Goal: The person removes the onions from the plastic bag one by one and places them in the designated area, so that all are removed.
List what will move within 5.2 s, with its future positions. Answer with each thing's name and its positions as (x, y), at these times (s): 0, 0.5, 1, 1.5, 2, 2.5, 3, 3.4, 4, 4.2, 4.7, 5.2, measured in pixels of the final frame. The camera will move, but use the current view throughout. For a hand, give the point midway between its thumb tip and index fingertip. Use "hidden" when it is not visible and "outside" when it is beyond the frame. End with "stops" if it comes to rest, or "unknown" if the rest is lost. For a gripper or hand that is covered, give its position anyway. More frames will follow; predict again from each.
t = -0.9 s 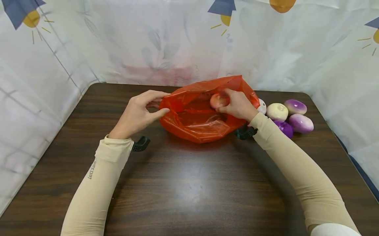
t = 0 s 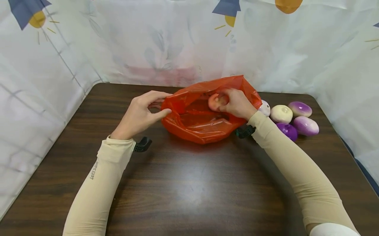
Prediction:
white and purple onion: (217, 102) (215, 103) (215, 106) (214, 105) (213, 104) (213, 104) (212, 104) (212, 104) (218, 105) (220, 106) (229, 110) (242, 114)
right hand: (213, 101) (213, 99) (214, 99) (212, 102) (211, 101) (209, 102) (209, 101) (209, 102) (214, 105) (217, 106) (227, 109) (242, 115)

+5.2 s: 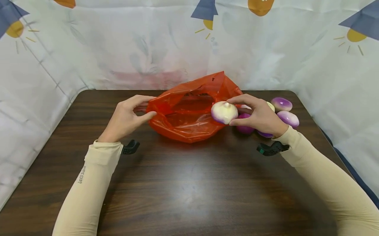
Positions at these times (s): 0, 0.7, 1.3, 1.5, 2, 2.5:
white and purple onion: (224, 112) (236, 129) (243, 142) (245, 144) (250, 143) (255, 143)
right hand: (225, 113) (237, 130) (243, 143) (244, 145) (249, 146) (253, 144)

